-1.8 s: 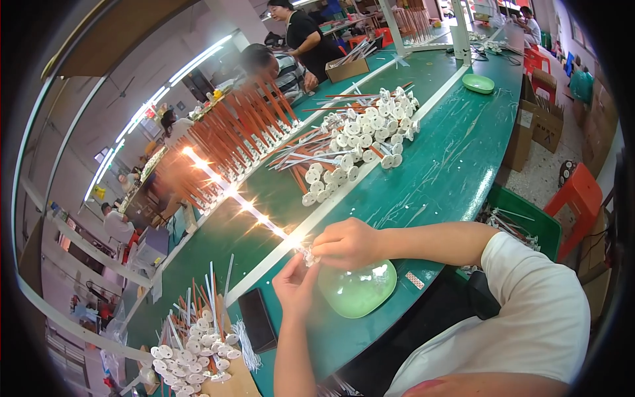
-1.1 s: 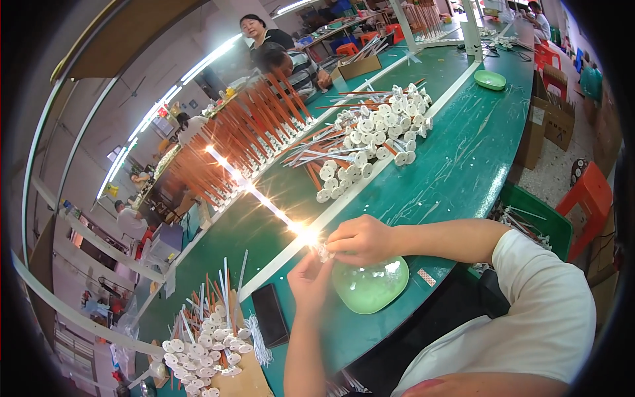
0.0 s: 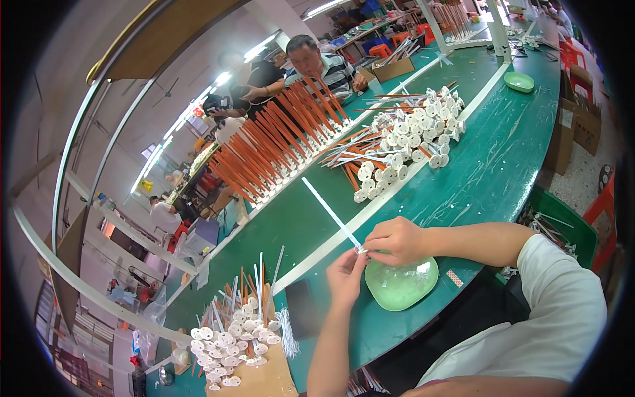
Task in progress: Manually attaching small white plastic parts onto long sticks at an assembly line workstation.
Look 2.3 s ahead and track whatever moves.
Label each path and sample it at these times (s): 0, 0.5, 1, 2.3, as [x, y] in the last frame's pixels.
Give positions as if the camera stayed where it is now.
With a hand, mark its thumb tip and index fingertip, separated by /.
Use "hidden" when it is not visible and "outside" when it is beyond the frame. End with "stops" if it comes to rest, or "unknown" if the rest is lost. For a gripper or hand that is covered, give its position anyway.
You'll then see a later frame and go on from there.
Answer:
white LED light stick with round base: [333, 215] [333, 214] [333, 214] [331, 229]
left hand: [364, 255]/[363, 246] [365, 255]/[363, 246] [366, 254]/[364, 246] [355, 250]/[351, 252]

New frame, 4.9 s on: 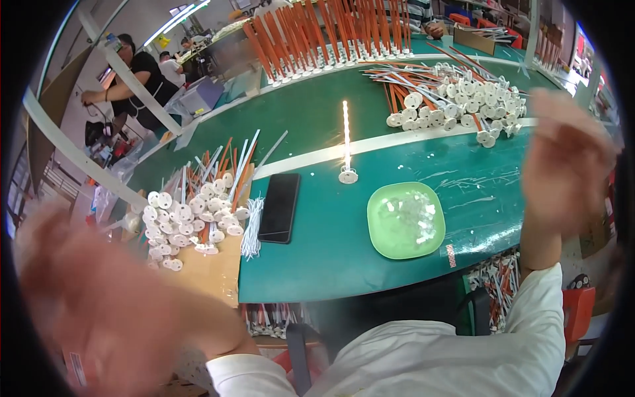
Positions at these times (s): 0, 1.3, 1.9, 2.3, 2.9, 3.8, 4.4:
white LED light stick with round base: [347, 141] [325, 150] [329, 148] [319, 149] [335, 153] stops
right hand: [511, 157]/[494, 138] [371, 174]/[369, 171] stops

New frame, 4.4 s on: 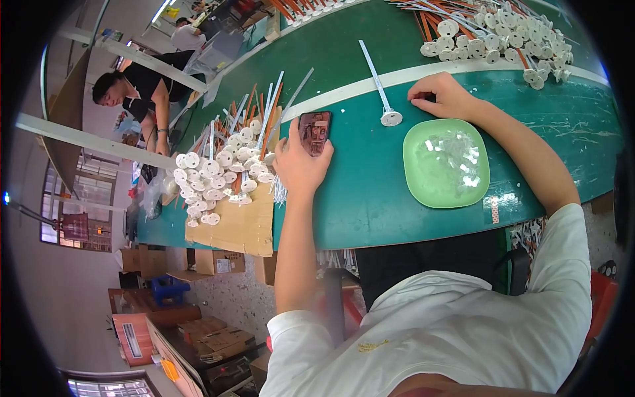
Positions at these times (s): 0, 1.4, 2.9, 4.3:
left hand: [327, 145]/[295, 121] [330, 113]/[320, 105] [387, 127]/[391, 112] [387, 127]/[396, 111]

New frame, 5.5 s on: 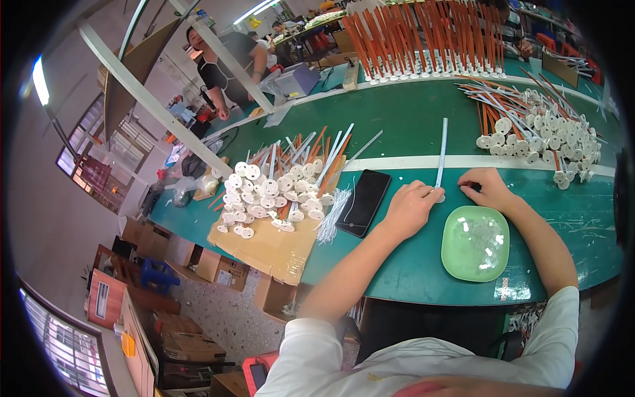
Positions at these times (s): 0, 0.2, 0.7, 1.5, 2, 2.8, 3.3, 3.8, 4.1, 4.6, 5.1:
white LED light stick with round base: [443, 158] [440, 160] [440, 160] [439, 159] [427, 158] [433, 157] [434, 154] [426, 160] [437, 155] [433, 160] [436, 162]
right hand: [465, 188]/[463, 183] [466, 189]/[462, 184] [466, 189]/[463, 184] [467, 188]/[464, 183] [467, 188]/[464, 182] [468, 189]/[464, 183] [467, 189]/[464, 183] [461, 188]/[458, 183] [463, 190]/[459, 184] [462, 189]/[459, 183] [495, 193]/[493, 189]

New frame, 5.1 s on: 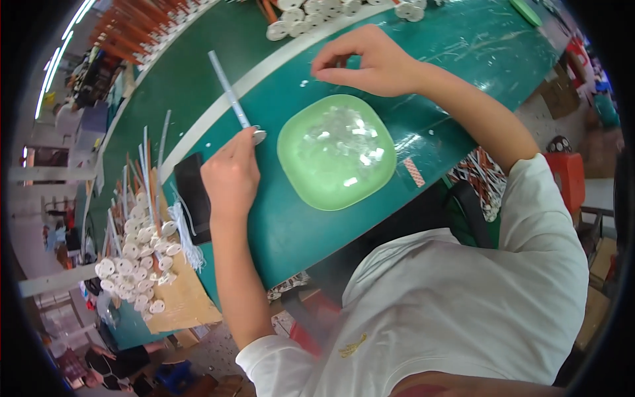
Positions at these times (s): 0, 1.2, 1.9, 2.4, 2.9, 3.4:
white LED light stick with round base: [232, 96] [229, 101] [225, 81] [198, 235] [275, 264] [235, 274]
left hand: [250, 143]/[253, 128] [260, 141]/[255, 123] [272, 142]/[267, 129] [263, 287]/[253, 284] [347, 326]/[341, 329] [318, 316]/[311, 317]
right hand: [324, 76]/[320, 72] [278, 127]/[273, 123] [279, 137]/[279, 131] [292, 67]/[293, 60] [328, 299]/[309, 290] [508, 79]/[516, 38]

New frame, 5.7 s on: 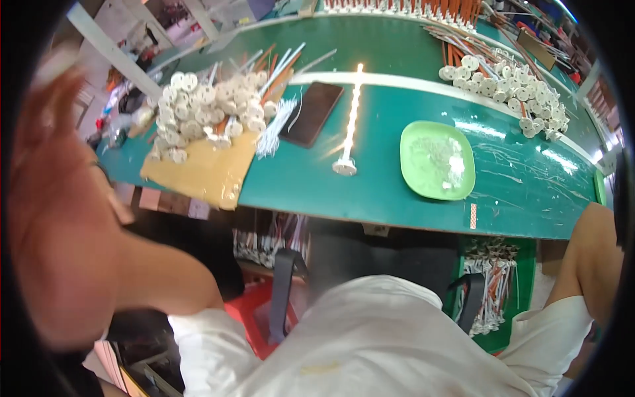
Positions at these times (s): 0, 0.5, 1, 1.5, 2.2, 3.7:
white LED light stick with round base: [353, 118] [353, 118] [353, 118] [345, 106] [345, 32] [349, 37]

